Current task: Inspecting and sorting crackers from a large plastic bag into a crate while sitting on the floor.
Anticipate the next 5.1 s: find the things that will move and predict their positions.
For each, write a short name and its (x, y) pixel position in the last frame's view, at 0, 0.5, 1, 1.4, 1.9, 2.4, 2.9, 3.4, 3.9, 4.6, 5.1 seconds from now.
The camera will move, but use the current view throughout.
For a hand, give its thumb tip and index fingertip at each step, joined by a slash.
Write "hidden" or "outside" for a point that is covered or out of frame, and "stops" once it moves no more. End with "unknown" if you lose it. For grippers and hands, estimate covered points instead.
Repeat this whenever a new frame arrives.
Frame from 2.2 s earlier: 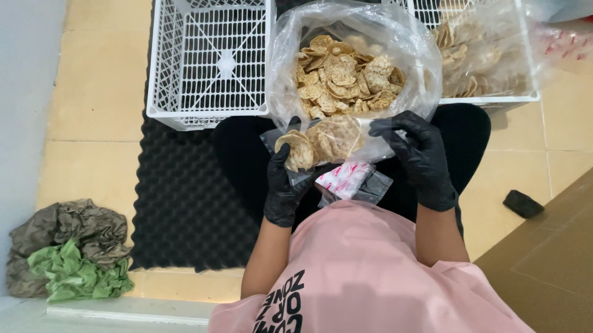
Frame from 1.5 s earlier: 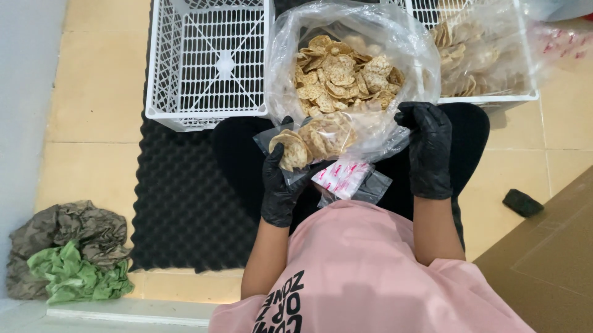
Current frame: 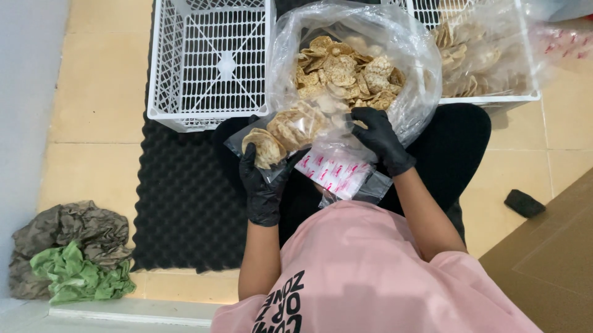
small clear bag of crackers: (285, 133) (285, 134) (285, 134) (285, 135) (285, 136) (272, 138) (300, 141) (307, 144) (327, 125) (465, 16) (454, 28)
left hand: (250, 143)/(263, 134) (249, 145)/(261, 136) (251, 145)/(261, 137) (250, 144)/(261, 137) (252, 144)/(263, 137) (248, 148)/(259, 130) (267, 151)/(284, 137) (266, 147)/(283, 140) (263, 135)/(278, 121) (261, 139)/(273, 117) (254, 137)/(266, 115)
right hand: (349, 125)/(351, 117) (338, 142)/(346, 143) (339, 143)/(347, 141) (346, 132)/(350, 109) (372, 109)/(380, 104) (387, 105)/(388, 105) (336, 163)/(346, 118) (350, 136)/(345, 136) (381, 113)/(360, 107) (516, 17)/(502, 7) (448, 38)/(442, 38)

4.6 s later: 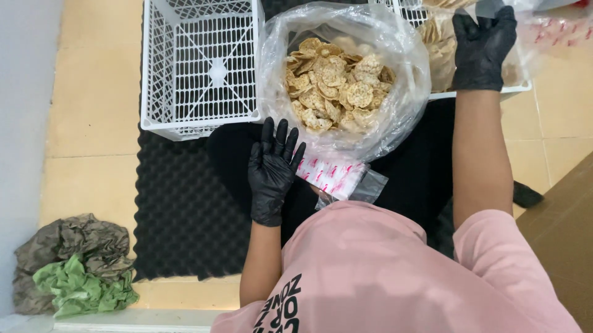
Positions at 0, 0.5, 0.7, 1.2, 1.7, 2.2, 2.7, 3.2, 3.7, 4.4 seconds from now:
small clear bag of crackers: (456, 11) (446, 23) (441, 27) (440, 15) (443, 20) (435, 36) (438, 29) (441, 36) (445, 43) (454, 35)
right hand: (507, 10)/(493, 0) (441, 33)/(435, 34) (434, 35)/(436, 43) (440, 23)/(435, 20) (452, 18)/(451, 16) (450, 35)/(448, 36) (461, 12)/outside (404, 32)/(413, 22) (400, 44)/(405, 36) (407, 45)/(417, 34)

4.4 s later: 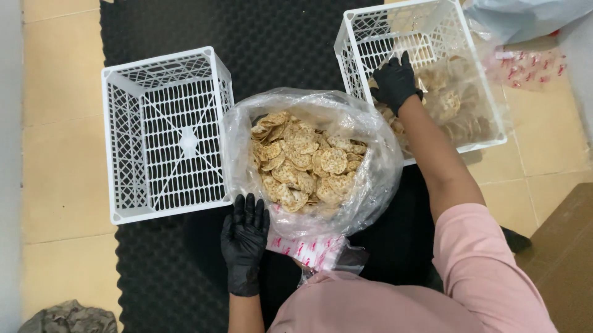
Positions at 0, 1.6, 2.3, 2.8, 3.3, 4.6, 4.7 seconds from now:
small clear bag of crackers: (417, 76) (409, 49) (423, 35) (446, 48) (450, 38) stops
right hand: (373, 89)/(382, 77) (388, 60)/(392, 65) (443, 12)/(445, 18) (473, 24)/(489, 31) (462, 40)/(496, 13) (360, 227)/(372, 215) (362, 228)/(375, 218)

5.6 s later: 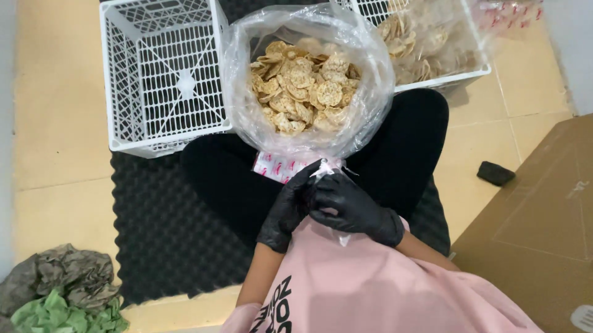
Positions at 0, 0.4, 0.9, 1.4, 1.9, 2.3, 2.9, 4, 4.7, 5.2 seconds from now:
white plastic crate: (417, 33) (417, 33) (417, 33) (417, 33) (417, 33) (420, 31) (434, 17) (453, 10) (481, 39) (513, 35)
large plastic bag of crackers: (308, 83) (308, 83) (308, 83) (308, 83) (308, 83) (308, 83) (308, 83) (317, 92) (296, 110) (305, 92)
empty clear plastic bag: (324, 196) (297, 189) (284, 142) (295, 180) stops
left hand: (307, 170)/(322, 165) (301, 170)/(299, 167) (281, 134)/(277, 129) (293, 142)/(280, 122) (356, 25)/outside (383, 9)/(362, 8) (393, 28)/(383, 32) (379, 127)/(375, 103) (357, 110)/(361, 106) (392, 82)/(407, 39)
right hand: (313, 216)/(311, 200) (304, 229)/(299, 215) (463, 66)/(465, 60) (486, 81)/(482, 79) (508, 50)/(536, 42) (452, 97)/(459, 107) (491, 67)/(492, 71) (407, 24)/(409, 25) (482, 84)/(477, 90) (554, 90)/(547, 93)

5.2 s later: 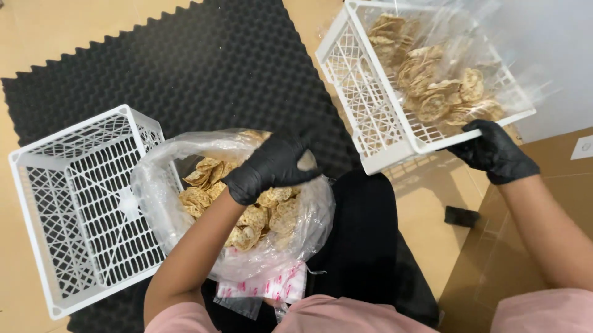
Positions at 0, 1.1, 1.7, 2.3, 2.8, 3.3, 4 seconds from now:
white plastic crate: (423, 81) (393, 71) (382, 71) (362, 64) (360, 57) (363, 68) (355, 84)
large plastic bag of crackers: (233, 203) (233, 203) (233, 203) (233, 203) (233, 203) (233, 203) (237, 173)
left hand: (313, 171)/(317, 127) (341, 153)/(315, 127) (348, 155)/(329, 135) (344, 154)/(327, 139) (349, 153)/(333, 135) (314, 190)/(300, 160) (334, 143)/(306, 111)
right hand: (473, 125)/(468, 129) (452, 56)/(446, 60) (437, 59)/(430, 57) (419, 45)/(418, 42) (380, 106)/(379, 70) (347, 157)/(356, 136) (339, 159)/(347, 151)

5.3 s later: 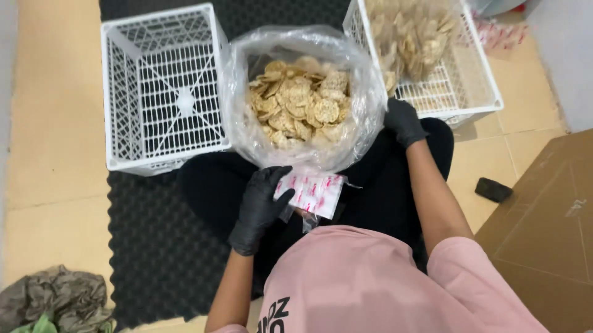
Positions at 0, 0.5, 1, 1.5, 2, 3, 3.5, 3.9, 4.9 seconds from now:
white plastic crate: (424, 56) (422, 62) (417, 73) stops
empty clear plastic bag: (283, 202) (296, 183) (301, 164) (309, 168) (310, 168) (305, 172) (295, 172) (291, 156) (274, 185)
left hand: (294, 193)/(291, 169) (297, 170)/(295, 170) (273, 157)/(277, 160) (301, 171)/(290, 166) (307, 177)/(295, 172) (306, 177)/(304, 166) (282, 172)/(281, 168) (298, 185)/(300, 182) (236, 185)/(265, 170)
right hand: (383, 113)/(389, 101) (387, 112)/(391, 107) (337, 144)/(342, 122) (322, 167)/(330, 144) (320, 175)/(320, 156) (310, 176)/(302, 170) (304, 184)/(301, 182) (314, 182)/(300, 164) (310, 186)/(300, 182)

